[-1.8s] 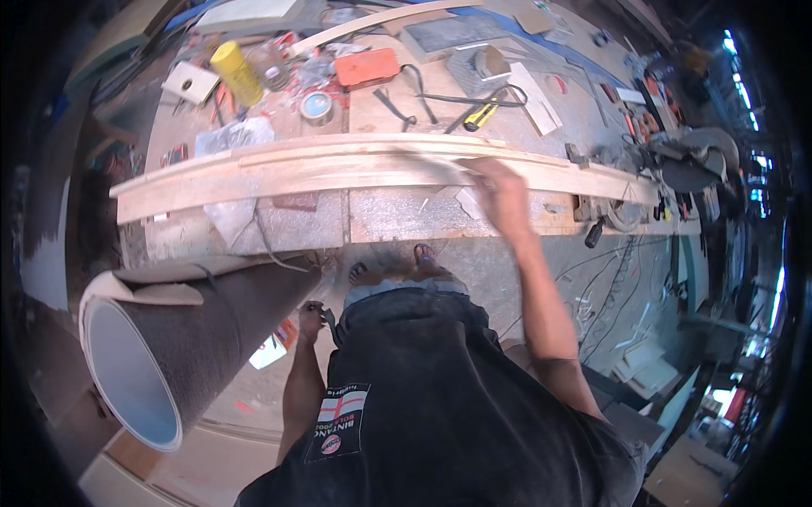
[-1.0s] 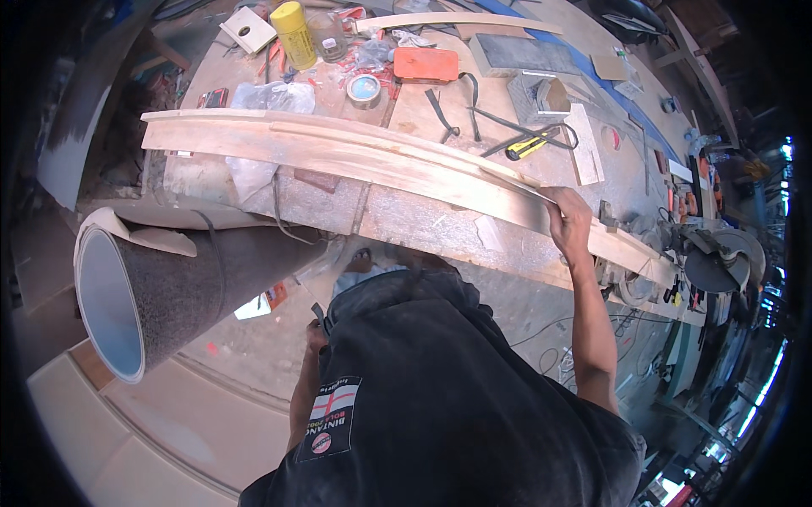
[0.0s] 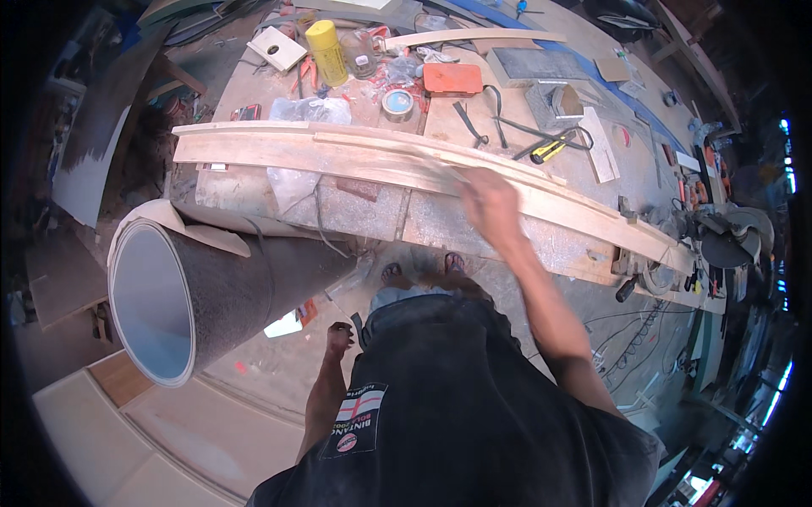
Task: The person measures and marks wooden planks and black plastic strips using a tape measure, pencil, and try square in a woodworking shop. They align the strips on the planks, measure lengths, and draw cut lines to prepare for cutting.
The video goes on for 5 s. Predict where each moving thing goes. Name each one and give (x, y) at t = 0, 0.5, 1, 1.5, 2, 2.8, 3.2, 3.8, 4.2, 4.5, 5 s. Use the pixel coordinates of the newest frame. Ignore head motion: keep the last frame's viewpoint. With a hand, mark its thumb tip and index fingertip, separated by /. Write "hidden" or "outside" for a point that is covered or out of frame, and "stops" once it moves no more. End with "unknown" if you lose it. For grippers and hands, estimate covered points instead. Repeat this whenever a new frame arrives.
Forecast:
square white board: (438, 169) (505, 174) (366, 172) (436, 178) (501, 193) (361, 186) (550, 212) (446, 211) (569, 217) (506, 214) (630, 226)
left hand: (347, 328)/(350, 325) (347, 308)/(350, 304) (336, 313)/(339, 311) (334, 305)/(337, 302) (346, 314)/(348, 310) (348, 321)/(351, 319) (352, 315)/(354, 309) (343, 313)/(345, 309) (353, 310)/(356, 308) (349, 318)/(352, 316) (358, 305)/(360, 303)
right hand: (461, 186)/(457, 173) (499, 199)/(506, 194) (378, 210)/(379, 198) (446, 214)/(438, 199) (503, 221)/(508, 213) (365, 219)/(362, 208) (544, 234)/(549, 234) (459, 232)/(456, 222) (543, 240)/(547, 229) (518, 256)/(514, 245) (627, 254)/(632, 252)

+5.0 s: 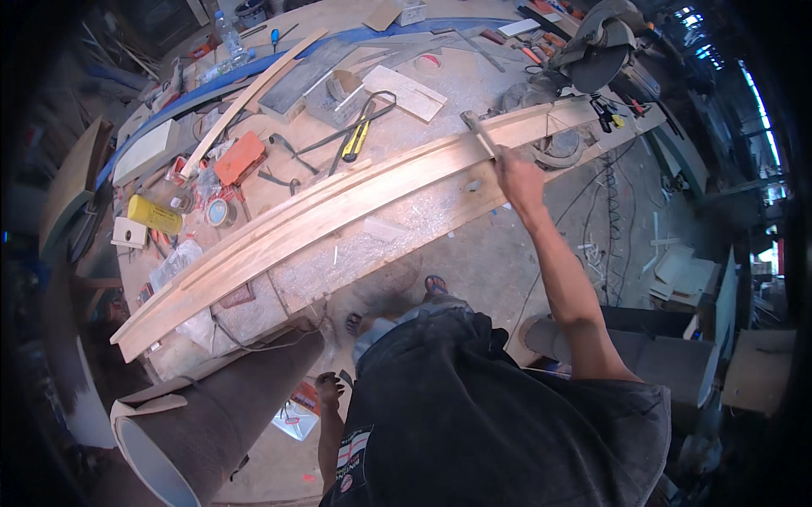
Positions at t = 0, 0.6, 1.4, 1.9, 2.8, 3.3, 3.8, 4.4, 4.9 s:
square white board: (480, 134) (484, 145) (541, 125) (544, 126) (255, 312) (304, 237) (332, 224) (419, 255) (417, 198)
left hand: (332, 373)/(333, 370) (370, 377)/(370, 373) (348, 341)/(349, 339) (355, 355)/(358, 351) (363, 373)/(364, 371) (355, 378)/(356, 376) (355, 362)/(356, 359) (356, 356)/(357, 351) (390, 316)/(390, 317)
right hand: (498, 161)/(502, 155) (496, 160)/(494, 152) (547, 147)/(545, 142) (554, 146)/(553, 146) (294, 291)/(288, 289) (325, 268)/(324, 264) (360, 250)/(360, 247) (440, 258)/(437, 260) (451, 288)/(448, 285)

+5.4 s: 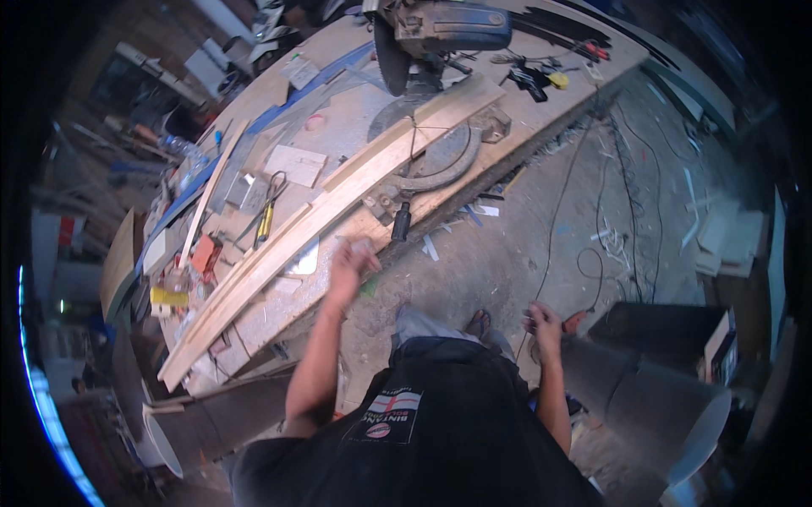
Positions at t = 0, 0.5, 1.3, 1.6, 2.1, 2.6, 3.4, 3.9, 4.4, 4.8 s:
long black plastic strip: hidden (609, 29) (609, 29) (609, 29) (609, 29) (606, 28) (621, 15) (634, 53) (549, 139) (567, 204)
thin pencil: (524, 337) (595, 295) (648, 124) (634, 62) hidden hidden hidden hidden hidden hidden
left hand: (366, 246)/(370, 242) (295, 181)/(286, 182) (296, 286)/(280, 302) (383, 221)/(361, 233) (435, 131)/(415, 138) (458, 134)/(441, 142) (505, 177)/(496, 185) (606, 142)/(593, 135) (588, 121)/(563, 112) (462, 289)/(414, 284)
right hand: (533, 307)/(531, 303) (577, 286)/(573, 286) (651, 115)/(648, 118) (636, 55)/(635, 57) (624, 40)/(625, 38) (613, 38)/(615, 36) (638, 28)/(641, 32) (638, 123)/(645, 121) (597, 174)/(586, 149) (600, 201)/(580, 184)

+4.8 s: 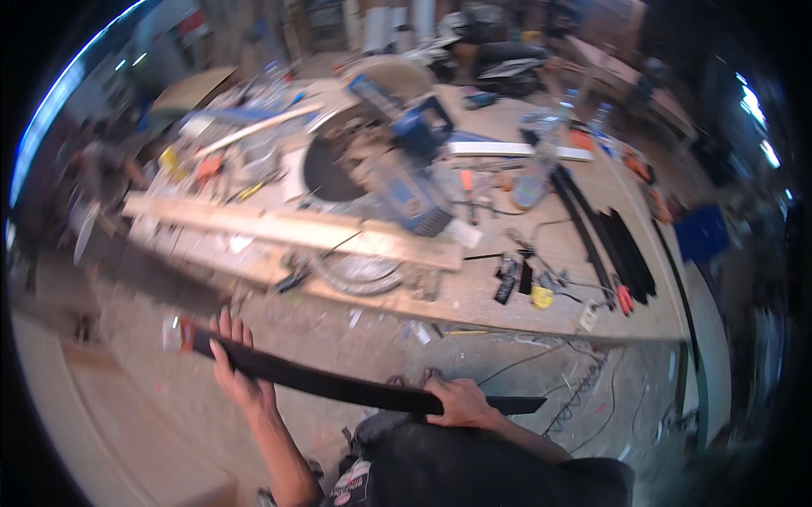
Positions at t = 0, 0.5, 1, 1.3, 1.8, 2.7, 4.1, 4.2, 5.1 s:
long black plastic strip: (349, 389) (287, 363) (170, 332) (163, 324) (157, 271) (206, 265) (185, 281) (185, 281) (186, 292)
left hand: (208, 344)/(213, 318) (237, 359)/(256, 333) (175, 331)/(174, 330) (163, 319)/(165, 322) (124, 259)/(144, 255) (151, 206)/(164, 202) (144, 238)/(155, 242) (142, 238)/(154, 242) (151, 257)/(162, 265)
right hand: (428, 418)/(429, 391) (373, 392)/(375, 366) (242, 357)/(241, 335) (223, 310)/(241, 276) (245, 320)/(250, 306) (265, 308)/(276, 312) (341, 356)/(349, 350) (349, 356)/(357, 350) (255, 329)/(267, 321)

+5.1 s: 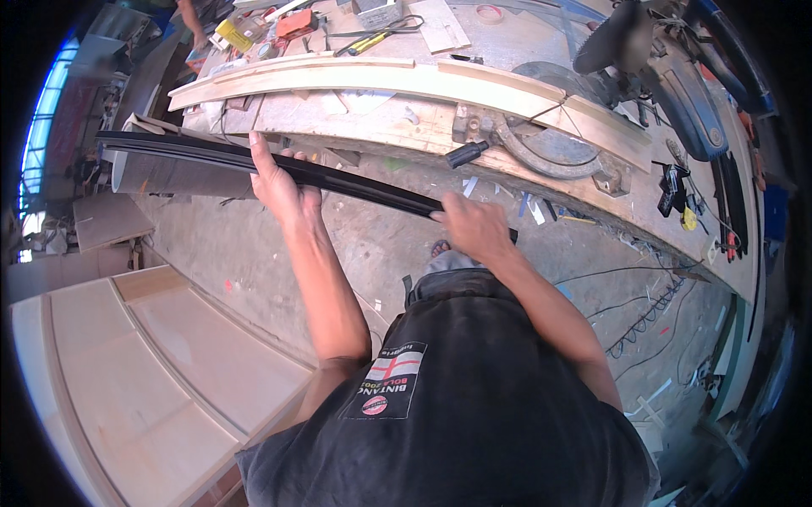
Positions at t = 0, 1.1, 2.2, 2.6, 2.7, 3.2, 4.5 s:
long black plastic strip: (324, 177) (346, 171) (326, 194) (346, 194) (349, 194) (327, 198) (241, 215)
left hand: (253, 135)/(268, 145) (286, 155)/(316, 147) (213, 199)/(244, 176) (236, 204)/(258, 184) (241, 203)/(262, 184) (255, 192)/(278, 177) (175, 222)/(207, 196)
right hand: (433, 218)/(451, 207) (425, 211)/(448, 200) (531, 207)/(541, 187) (516, 203)/(519, 187) (518, 203)/(521, 189) (508, 210)/(505, 203) (515, 201)/(515, 207)

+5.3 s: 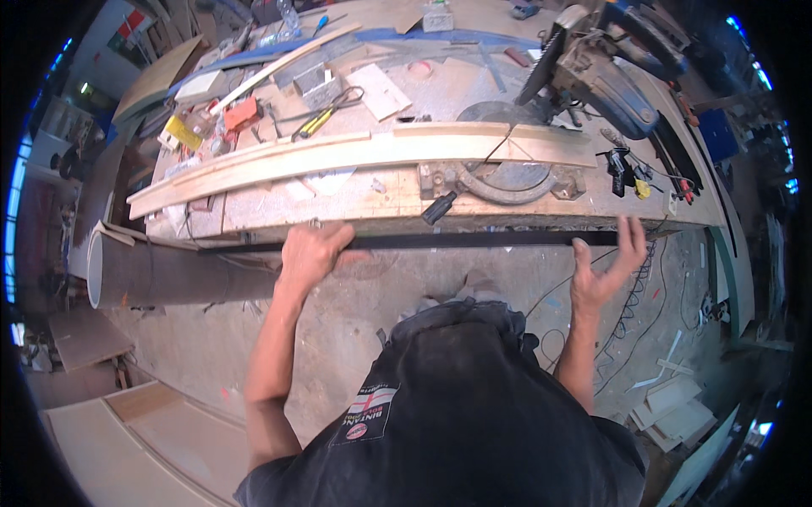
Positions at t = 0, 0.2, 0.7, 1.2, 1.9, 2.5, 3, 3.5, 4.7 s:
long black plastic strip: (412, 241) (383, 209) (364, 165) (363, 159) (362, 159) (339, 153) stops
small grey-white laminate piece: (299, 189) hidden hidden hidden hidden (298, 193) (297, 195) (300, 208) (299, 205)
thin pencil: hidden hidden hidden hidden hidden (449, 202) (450, 218) (448, 213) (450, 220)
left hand: (365, 258)/(339, 242) (353, 216)/(336, 204) (342, 163)/(334, 149) (346, 157)/(341, 141) (314, 159)/(308, 138) (322, 207)/(285, 196) (316, 203)/(291, 201) (293, 213)/(294, 216) (306, 220)/(300, 203)
right hand: (576, 238)/(622, 221) (539, 213)/(562, 192) (496, 147)/(520, 142) (494, 139)/(518, 137) (513, 138)/(535, 139) (452, 203)/(448, 204) (451, 218)/(447, 219) (452, 211)/(447, 215) (446, 219)/(445, 237)

